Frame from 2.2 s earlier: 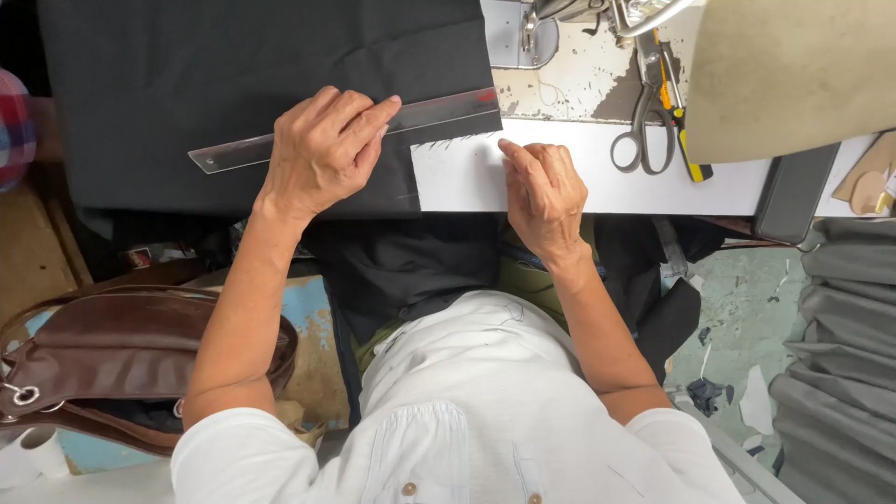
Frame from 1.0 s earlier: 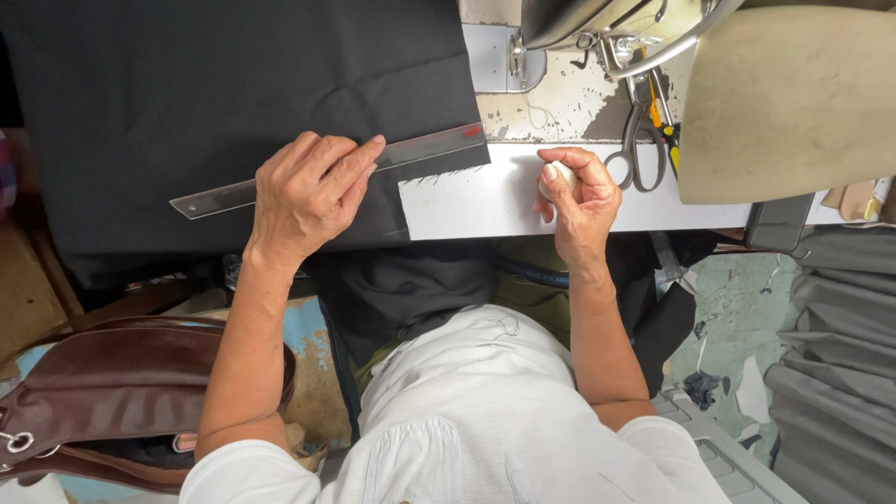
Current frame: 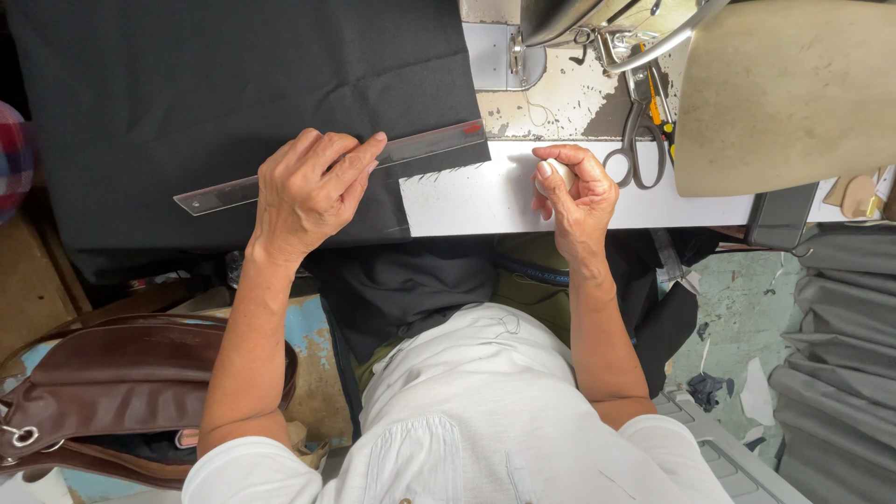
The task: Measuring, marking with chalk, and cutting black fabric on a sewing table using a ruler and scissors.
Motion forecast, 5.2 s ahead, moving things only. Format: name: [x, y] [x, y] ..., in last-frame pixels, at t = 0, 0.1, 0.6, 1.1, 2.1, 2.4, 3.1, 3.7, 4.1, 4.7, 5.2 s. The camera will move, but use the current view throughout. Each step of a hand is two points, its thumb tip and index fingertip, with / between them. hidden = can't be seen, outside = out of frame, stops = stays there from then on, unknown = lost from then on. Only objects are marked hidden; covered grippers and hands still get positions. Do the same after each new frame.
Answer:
white tailor's chalk: [556, 174] [556, 173] [561, 171] [561, 164] [561, 161] [567, 158] [558, 165] [488, 170] [478, 164] [472, 170] [460, 171]
right hand: [543, 165]/[540, 152] [543, 164]/[541, 152] [550, 161]/[545, 147] [554, 160]/[549, 139] [548, 160]/[563, 147] [565, 153]/[572, 145] [554, 160]/[560, 141] [482, 168]/[484, 158] [477, 162]/[477, 154] [473, 167]/[473, 161] [460, 165]/[458, 167]

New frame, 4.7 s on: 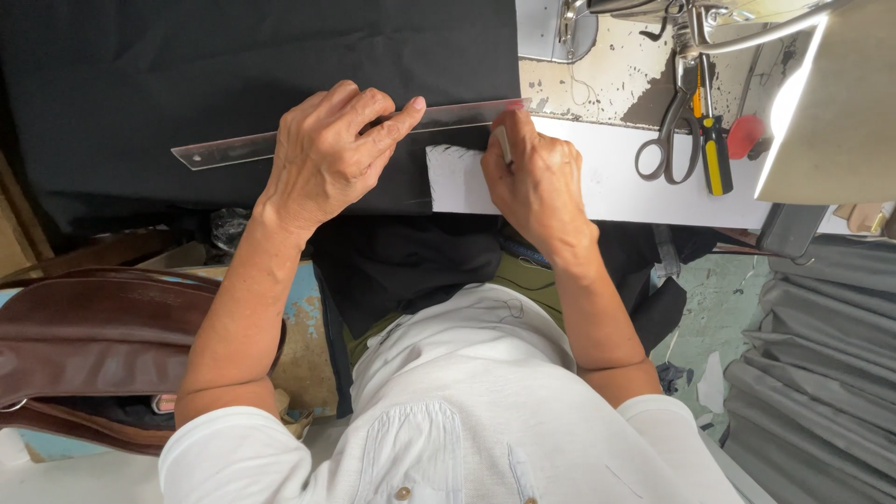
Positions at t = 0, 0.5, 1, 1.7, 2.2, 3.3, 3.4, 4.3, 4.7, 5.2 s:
clear plastic ruler: [354, 133] [347, 120] [545, 45] [533, 43] stops
white tailor's chalk: [504, 144] [499, 145] [600, 140] [611, 125] [601, 131] stops
black fabric piece: [266, 95] [266, 95] [266, 95] [277, 82] stops
left hand: [388, 103]/[419, 101] [380, 101]/[433, 114] [452, 67]/[494, 75] [485, 65]/[524, 86] [483, 72]/[482, 98] [480, 88]/[485, 114] [483, 97]/[482, 115] [490, 101]/[481, 108] stops
right hand: [502, 141]/[504, 135] [496, 138]/[493, 139] [592, 133]/[594, 134] [522, 142]/[552, 119] [496, 137]/[521, 130] [519, 139]/[501, 135] [514, 139]/[498, 137] [510, 145]/[491, 138] [498, 151]/[488, 141] [498, 150]/[488, 142]

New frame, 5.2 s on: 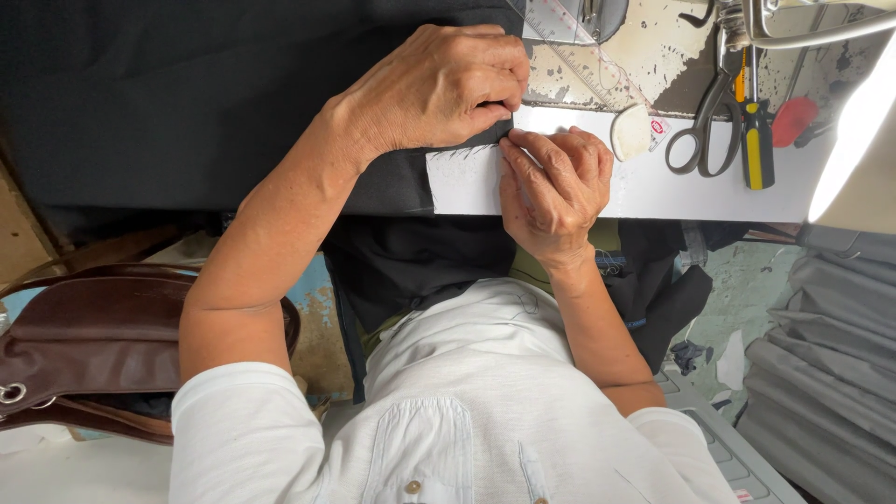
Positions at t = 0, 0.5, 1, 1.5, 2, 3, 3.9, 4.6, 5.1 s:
clear plastic ruler: [553, 28] [553, 28] [553, 28] [553, 28] [553, 28] [512, 40] [366, 50] [364, 139] [355, 142]
white tailor's chalk: [630, 133] [630, 133] [630, 133] [630, 133] [651, 151] [653, 136] hidden [599, 180] [634, 165]
left hand: [510, 99]/[497, 107] [508, 99]/[494, 107] [507, 97]/[496, 107] [521, 72]/[537, 63] [530, 17]/[570, 10] [542, 39]/[571, 40] [484, 53]/[473, 48] [436, 130]/[454, 114] [434, 132]/[453, 117]
right hand: [515, 153]/[504, 145] [518, 156]/[505, 144] [518, 154]/[505, 144] [578, 146]/[597, 115] [631, 137]/[642, 104] [607, 130]/[626, 107] [555, 167]/[506, 127] [581, 185]/[578, 138] [624, 159]/[642, 123]

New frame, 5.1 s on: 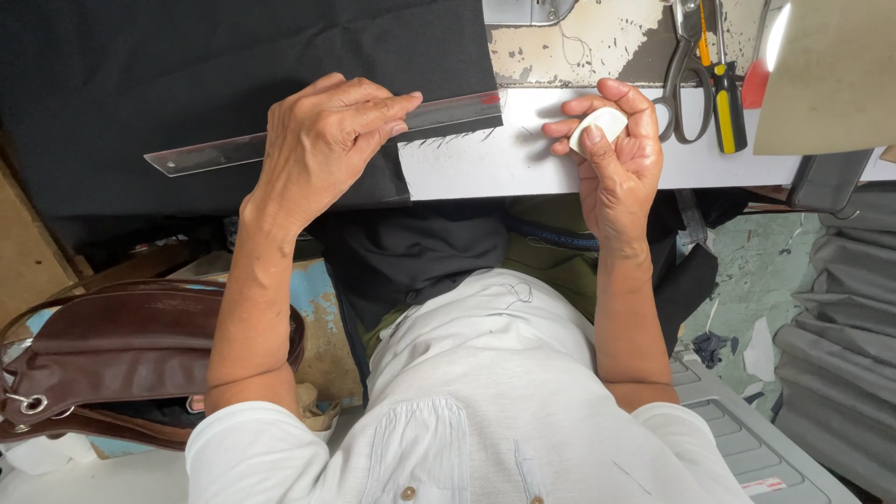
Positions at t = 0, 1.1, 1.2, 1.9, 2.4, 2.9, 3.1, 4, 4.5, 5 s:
clear plastic ruler: [330, 134] [320, 123] [318, 122] [329, 126] [339, 119] [336, 123] stops
white tailor's chalk: [598, 130] [604, 123] [604, 122] [527, 169] [509, 164] stops
right hand: [588, 126]/[604, 90] [595, 119]/[604, 85] [595, 121]/[604, 85] [520, 153]/[511, 146] [515, 149]/[501, 147] stops

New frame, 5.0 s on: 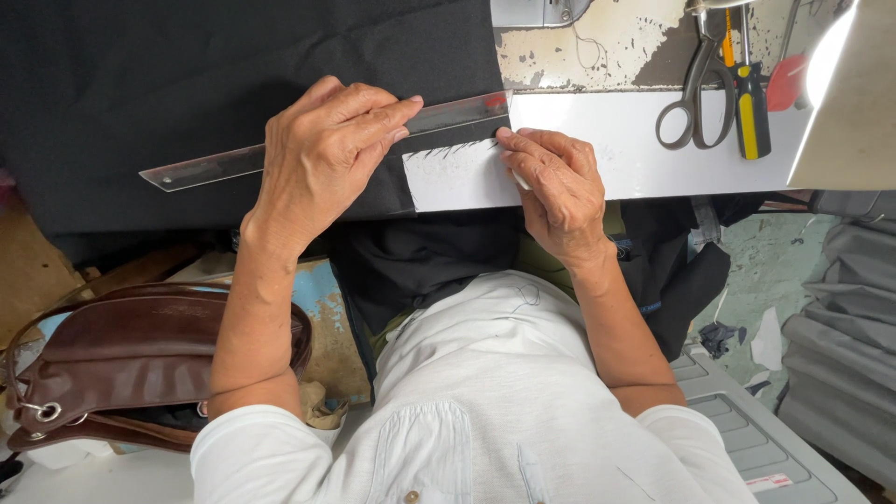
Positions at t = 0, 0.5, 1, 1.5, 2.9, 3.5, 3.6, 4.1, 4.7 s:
clear plastic ruler: [332, 139] [331, 139] [332, 139] [331, 139] [321, 142] [373, 119] [374, 119] [318, 103] [261, 169]
white tailor's chalk: [519, 178] [519, 178] [518, 179] [570, 168] [495, 131] [487, 122] [485, 124] [411, 101] [443, 225]
black fabric piece: [252, 104] [252, 104] [252, 104] [252, 104] [252, 104] [252, 104] [252, 104] [237, 110] [239, 89]
left hand: [401, 120]/[415, 101] [401, 121]/[415, 100] [404, 120]/[416, 100] [402, 117]/[415, 99] [402, 112]/[414, 98] [444, 76]/[449, 80] [457, 75]/[440, 84] [360, 34]/[366, 3] [296, 124]/[288, 69]
right hand: [529, 160]/[509, 158] [525, 159]/[507, 157] [526, 159]/[507, 158] [552, 158]/[546, 142] [496, 139]/[505, 134] [489, 123]/[491, 123] [488, 123]/[493, 127] [415, 108]/[411, 66] [446, 215]/[431, 191]

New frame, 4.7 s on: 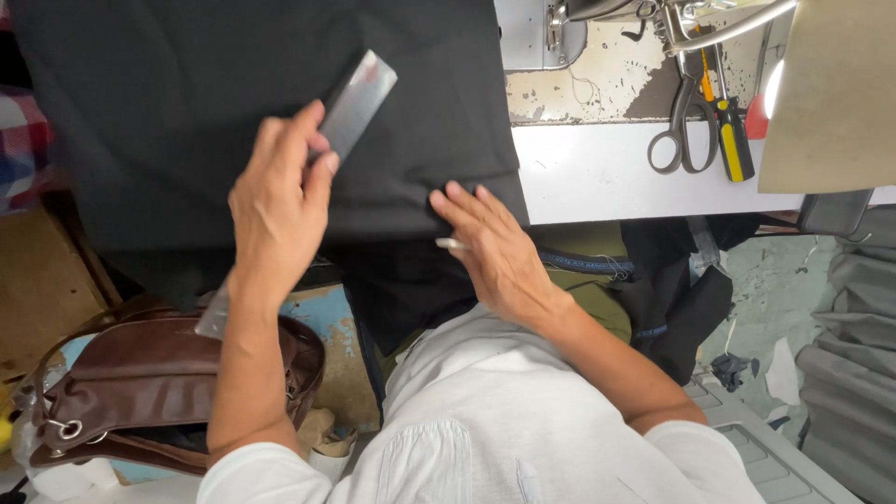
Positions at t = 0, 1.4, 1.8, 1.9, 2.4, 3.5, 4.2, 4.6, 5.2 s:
clear plastic ruler: [291, 196] [316, 130] [315, 124] [315, 123] [313, 124] [310, 130] [311, 130] [310, 128] [340, 97]
white tailor's chalk: [452, 245] [470, 250] [470, 250] [470, 250] [469, 249] [457, 86] [456, 86] [455, 87] [473, 57]
left hand: [323, 157]/[320, 111] [363, 98]/[394, 78] [364, 92]/[392, 71] [364, 93]/[392, 71] [362, 90]/[391, 66] [373, 84]/[389, 68] [378, 83]/[390, 68] [359, 78]/[396, 42] [393, 50]/[421, 36]
right hand: [455, 236]/[441, 215] [471, 248]/[456, 234] [472, 248]/[459, 235] [472, 247]/[459, 236] [470, 246]/[456, 232] [456, 90]/[460, 94] [455, 91]/[457, 92] [457, 91]/[457, 92] [467, 61]/[480, 71]

